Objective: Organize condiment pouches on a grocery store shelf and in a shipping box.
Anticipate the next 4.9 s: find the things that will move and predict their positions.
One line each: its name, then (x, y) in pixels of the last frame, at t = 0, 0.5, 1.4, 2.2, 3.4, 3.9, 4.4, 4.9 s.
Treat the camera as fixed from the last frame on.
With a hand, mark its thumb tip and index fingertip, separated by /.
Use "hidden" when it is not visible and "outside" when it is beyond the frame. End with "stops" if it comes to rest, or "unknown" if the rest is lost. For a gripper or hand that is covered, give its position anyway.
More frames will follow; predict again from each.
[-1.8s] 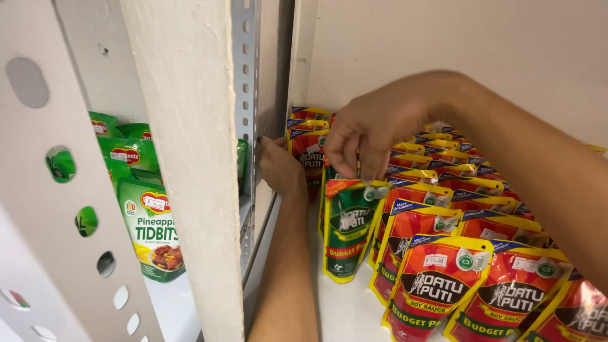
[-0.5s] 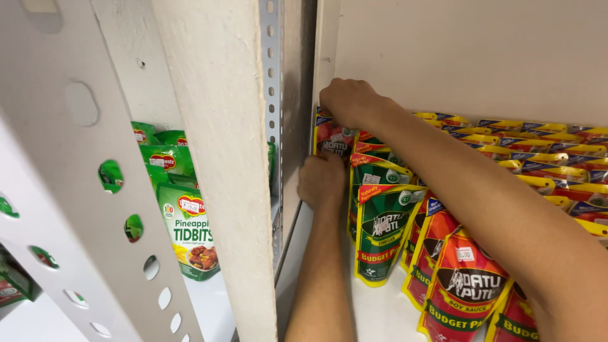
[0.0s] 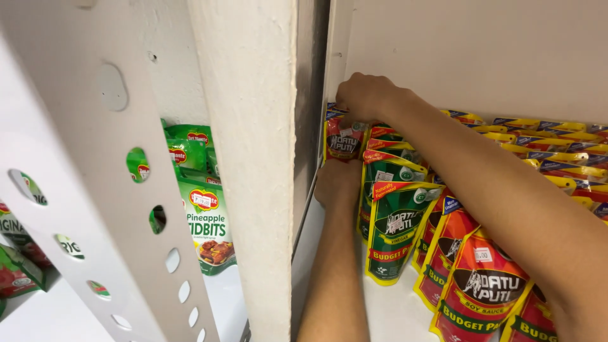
bunch of green Datu Puti vinegar pouches: (393, 226) (393, 226) (393, 226) (393, 226) (394, 221) (382, 212) (384, 208) (450, 137)
left hand: (354, 162)/(341, 170) (367, 164)/(341, 172) (357, 170)/(337, 170) (346, 172)/(336, 170) (416, 198)/(378, 148) (389, 211)/(347, 173) (391, 216)/(340, 180) (468, 230)/(339, 145)
right hand: (345, 123)/(347, 111) (367, 112)/(351, 105) (369, 105)/(357, 106) (429, 93)/(414, 88) (374, 129)/(384, 113) (370, 150)/(380, 140) (387, 172)/(384, 153) (593, 66)/(583, 44)

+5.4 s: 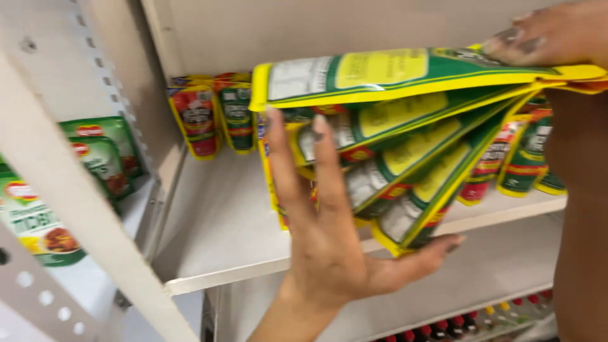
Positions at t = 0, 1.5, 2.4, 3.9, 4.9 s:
bunch of green Datu Puti vinegar pouches: (399, 138) outside (598, 135) hidden hidden
bunch of red Datu Puti soy sauce pouches: (309, 193) (309, 193) (309, 193) (309, 193) (311, 180)
left hand: (454, 245)/(315, 134) (589, 189)/(579, 181) (579, 182)/(577, 186) (353, 110)/(342, 103) (243, 166)/(238, 160)
right hand: (553, 86)/(552, 81) outside outside (369, 108)/(371, 82) (290, 160)/(281, 134)

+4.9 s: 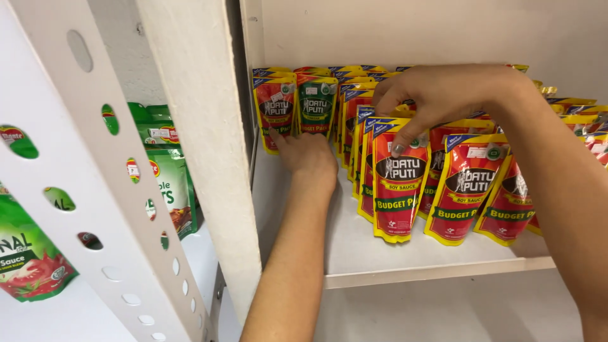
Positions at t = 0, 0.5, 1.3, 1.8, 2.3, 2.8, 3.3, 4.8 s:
bunch of red Datu Puti soy sauce pouches: (398, 179) (361, 157) (272, 122) (275, 124) (275, 144) (268, 149) (270, 147) (265, 141)
left hand: (321, 158)/(313, 151) (253, 109)/(252, 107) (308, 129)/(290, 137) (289, 161)/(288, 158) (314, 150)/(241, 87) (313, 152)/(220, 100) (315, 157)/(223, 106) (315, 140)/(264, 119)
right hand: (394, 154)/(378, 126) (350, 135)/(356, 113) (279, 122)/(260, 102) (265, 59)/(271, 58) (311, 136)/(310, 127) (296, 126)/(302, 112) (295, 120)/(299, 116) (288, 141)/(281, 122)

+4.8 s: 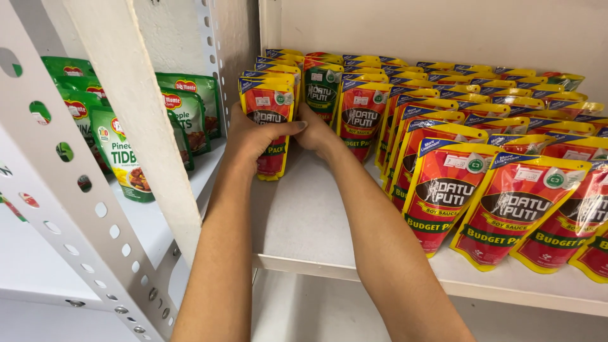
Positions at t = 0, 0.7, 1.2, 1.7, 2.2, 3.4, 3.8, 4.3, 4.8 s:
bunch of red Datu Puti soy sauce pouches: (269, 123) (261, 120) (262, 122) (262, 123) (255, 120) (254, 124) (253, 124) (256, 110) (254, 136)
left hand: (300, 126)/(259, 99) (291, 120)/(245, 109) (288, 124)/(246, 107) (290, 126)/(231, 101) (285, 141)/(228, 125) (260, 167)/(229, 151) (268, 168)/(232, 153) (261, 156)/(225, 101) (338, 119)/(326, 115)
right hand: (289, 126)/(287, 107) (292, 132)/(287, 133) (289, 136)/(285, 132) (292, 156)/(297, 149) (288, 159)/(286, 161) (287, 160)/(293, 165) (284, 158)/(291, 164) (323, 117)/(325, 117) (327, 61)/(337, 37)

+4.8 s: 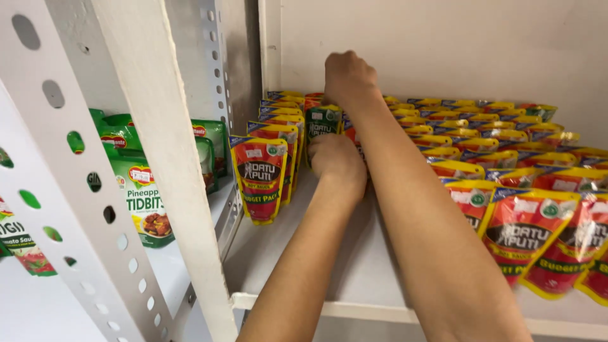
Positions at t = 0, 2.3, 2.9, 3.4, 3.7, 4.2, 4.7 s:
bunch of three green Datu Puti vinegar pouches: (324, 123) (440, 67) outside outside outside outside outside
left hand: (339, 154)/(327, 150) (358, 140)/(346, 107) outside/(552, 234) outside outside/(405, 341) outside outside/(377, 338)
right hand: (327, 102)/(334, 81) (525, 3)/(520, 11) outside outside outside outside outside/(420, 335)

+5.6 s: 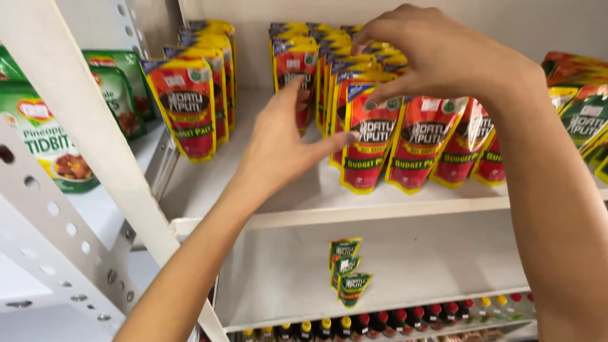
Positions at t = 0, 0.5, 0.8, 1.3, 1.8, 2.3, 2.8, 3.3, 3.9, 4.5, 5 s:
bunch of red Datu Puti soy sauce pouches: (369, 136) (367, 133) (366, 133) (350, 129) (266, 113) (258, 82) (256, 70) stops
left hand: (350, 140)/(310, 85) (356, 144)/(347, 94) (356, 150)/(337, 93) (327, 168)/(289, 129) (260, 155)/(236, 147) (274, 131)/(275, 126) (279, 121)/(277, 119) stops
right hand: (373, 102)/(360, 46) (361, 103)/(350, 60) (358, 101)/(348, 66) (336, 94)/(344, 76) (259, 80)/(249, 58) (251, 62)/(242, 39) (241, 22)/(241, 25) (254, 36)/(252, 25) (243, 36)/(254, 29) (264, 21)/(250, 20) (268, 32)/(248, 31)

